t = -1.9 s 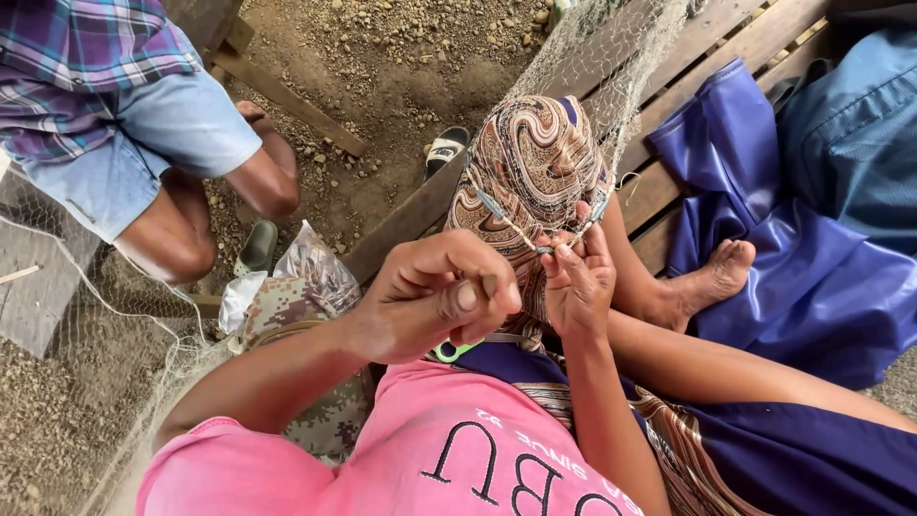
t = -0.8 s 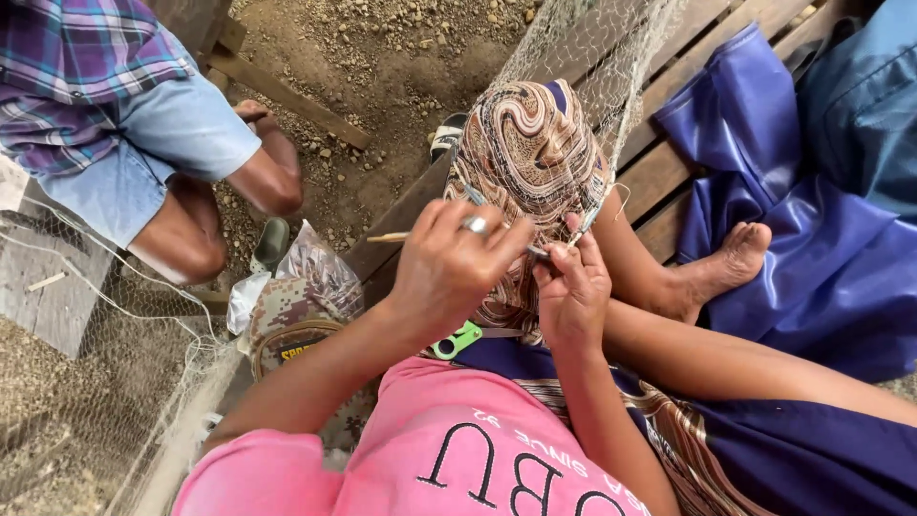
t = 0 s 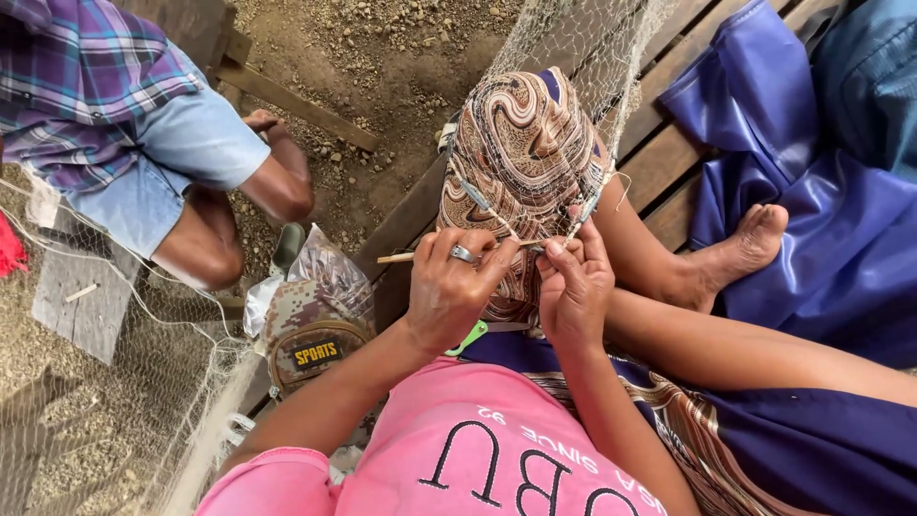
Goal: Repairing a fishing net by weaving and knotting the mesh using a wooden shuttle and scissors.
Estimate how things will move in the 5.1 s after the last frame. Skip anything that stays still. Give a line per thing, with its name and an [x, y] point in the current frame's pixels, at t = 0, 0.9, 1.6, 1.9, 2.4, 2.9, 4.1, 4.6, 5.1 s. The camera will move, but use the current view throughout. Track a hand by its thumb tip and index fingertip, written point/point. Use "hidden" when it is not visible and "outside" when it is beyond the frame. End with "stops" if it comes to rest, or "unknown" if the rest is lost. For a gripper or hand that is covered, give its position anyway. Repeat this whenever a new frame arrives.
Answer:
wooden netting shuttle: [461, 251] [501, 246] hidden hidden hidden hidden [454, 263] [404, 272] [415, 217]
white fishing net with weighted edge line: [586, 209] [583, 210] [573, 216] [572, 214] [571, 217] [575, 217] [584, 216] [590, 229] [590, 227]
left hand: [495, 244]/[511, 246] [566, 250]/[563, 252] [663, 444]/[693, 462] [656, 478]/[687, 485] [664, 454]/[691, 461] [675, 466]/[709, 470] [541, 263]/[558, 268] [492, 249]/[498, 260] [496, 240]/[514, 240]
right hand: [550, 243]/[578, 211] [547, 253]/[571, 216] [538, 252]/[562, 207] [535, 251]/[561, 206] [528, 264]/[560, 211] [524, 259]/[562, 211] [557, 245]/[557, 243] [560, 251]/[563, 247] [565, 250]/[566, 246]

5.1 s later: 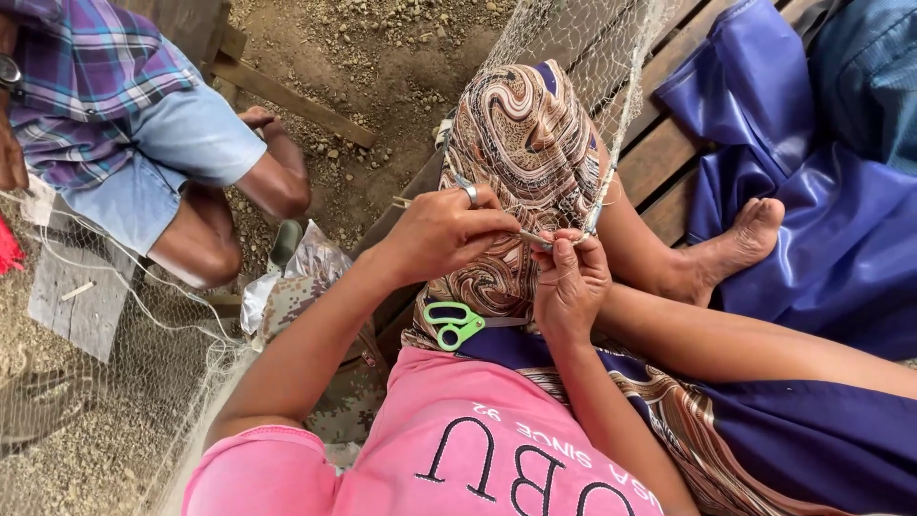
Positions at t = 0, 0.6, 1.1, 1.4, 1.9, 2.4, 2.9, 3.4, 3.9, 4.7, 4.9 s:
wooden netting shuttle: [415, 206] [575, 232] [625, 319] hidden hidden hidden [500, 361] hidden hidden hidden [583, 204]
white fishing net with weighted edge line: [592, 216] [589, 210] [592, 202] [595, 199] [591, 207] [586, 206] [584, 204] [586, 207] [588, 206] [602, 167] [602, 167]
left hand: [497, 229]/[515, 229] [566, 250]/[570, 229] [672, 368]/[674, 358] [605, 282]/[638, 277] [475, 251]/[517, 237] [486, 384]/[524, 384] [459, 363]/[521, 322] [429, 307]/[463, 278] [566, 472]/[614, 482] [495, 299]/[493, 298] [438, 315]/[438, 322]
right hand: [566, 241]/[567, 237] [574, 238]/[563, 235] [581, 235]/[568, 232] [563, 246]/[569, 238] [556, 235]/[566, 225] [543, 235]/[560, 226] [535, 239]/[557, 217] [536, 241]/[564, 214] [541, 242]/[562, 214] [593, 266]/[587, 242] [548, 202]/[585, 171]

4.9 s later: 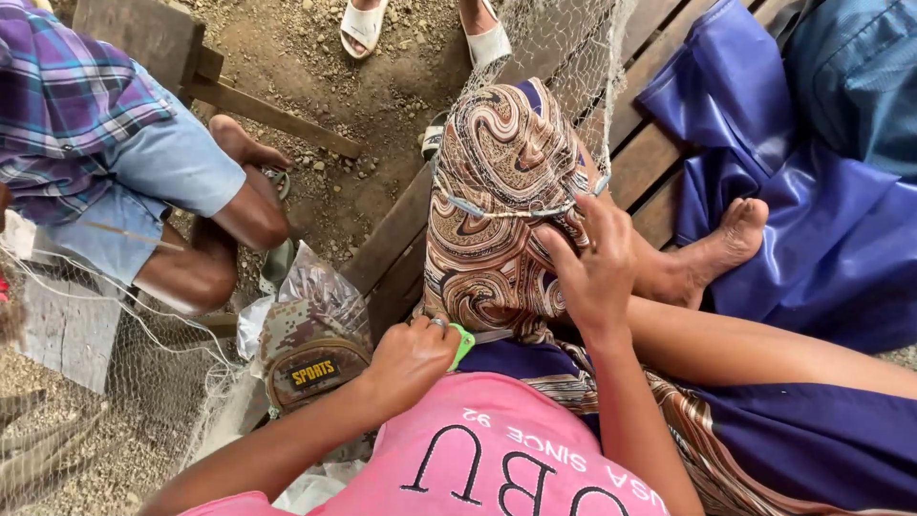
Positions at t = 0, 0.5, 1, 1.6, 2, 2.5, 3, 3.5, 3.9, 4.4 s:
wooden netting shuttle: [583, 229] [593, 229] [617, 266] [621, 273] [675, 253] [596, 232] [511, 209] [487, 235] [436, 239] [422, 247]
green-handled scissors: [461, 340] [481, 315] [527, 288] [536, 272] [487, 331] [483, 339] [478, 347] stops
white fishing net with weighted edge line: [596, 185] [596, 185] [596, 185] [596, 185] [596, 185] [596, 185] [596, 185] [596, 185] [593, 198] [592, 238]
left hand: [443, 340]/[444, 346] [466, 336]/[478, 326] [531, 320]/[534, 311] [539, 302]/[540, 298] [451, 338]/[463, 340] [557, 300]/[558, 254] [482, 173]/[506, 186] [469, 170]/[485, 194] [493, 226]/[495, 217] [436, 242]/[441, 235]
right hand: [548, 229]/[584, 197] [580, 222]/[579, 219] [586, 260]/[576, 243] [589, 269]/[577, 257] [640, 247]/[638, 224] [547, 280]/[530, 292] [574, 280]/[564, 271] [603, 267]/[594, 264] [623, 164]/[592, 186] [631, 216]/[615, 218]

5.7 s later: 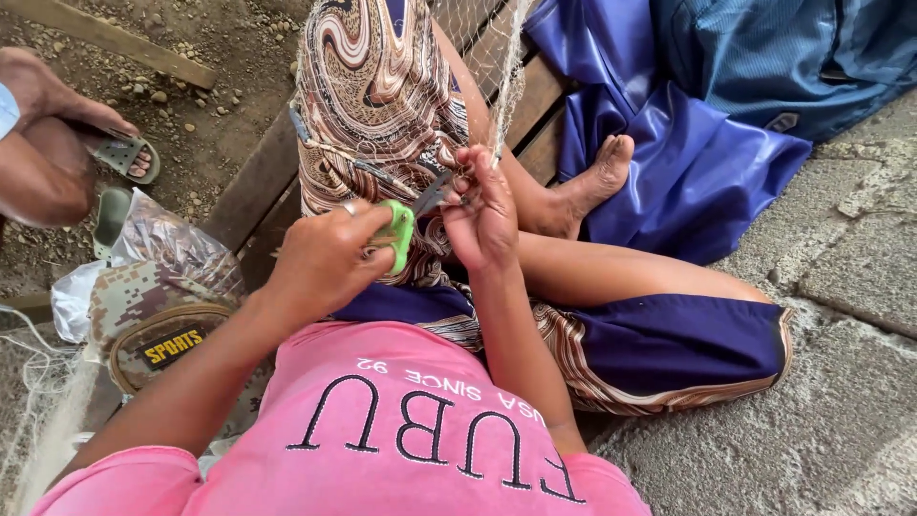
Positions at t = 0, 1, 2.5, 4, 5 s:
wooden netting shuttle: [367, 251] [326, 232] [347, 211] hidden [296, 208]
green-handled scissors: [405, 221] [406, 197] [379, 186] [347, 172] [276, 139]
left hand: [392, 249]/[390, 223] [398, 229]/[378, 203] [370, 210]/[370, 184] [364, 201]/[368, 191] [310, 174]/[317, 150]
right hand: [484, 157]/[475, 151] [473, 170]/[461, 163] [498, 170]/[494, 150] [501, 148]/[498, 147] [455, 165]/[453, 159]

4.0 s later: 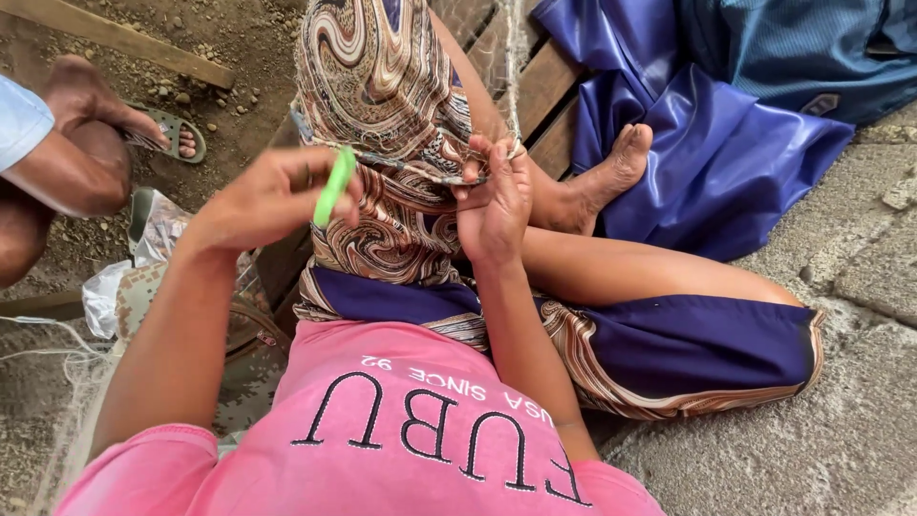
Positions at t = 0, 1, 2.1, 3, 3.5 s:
wooden netting shuttle: hidden [290, 217] [245, 277] [288, 299] [279, 311]
green-handled scissors: [340, 179] [267, 149] [381, 214] [369, 235] [367, 244]
white fishing net with weighted edge line: [500, 153] [468, 165] [479, 168] [473, 198] [473, 205]
left hand: [356, 209]/[361, 198] [301, 182]/[310, 158] [373, 247]/[352, 224] [341, 250]/[343, 242] [334, 267]/[342, 260]
right hand: [503, 148]/[499, 147] [452, 168]/[451, 162] [479, 182]/[469, 187] [467, 208]/[458, 214] [466, 214]/[458, 220]

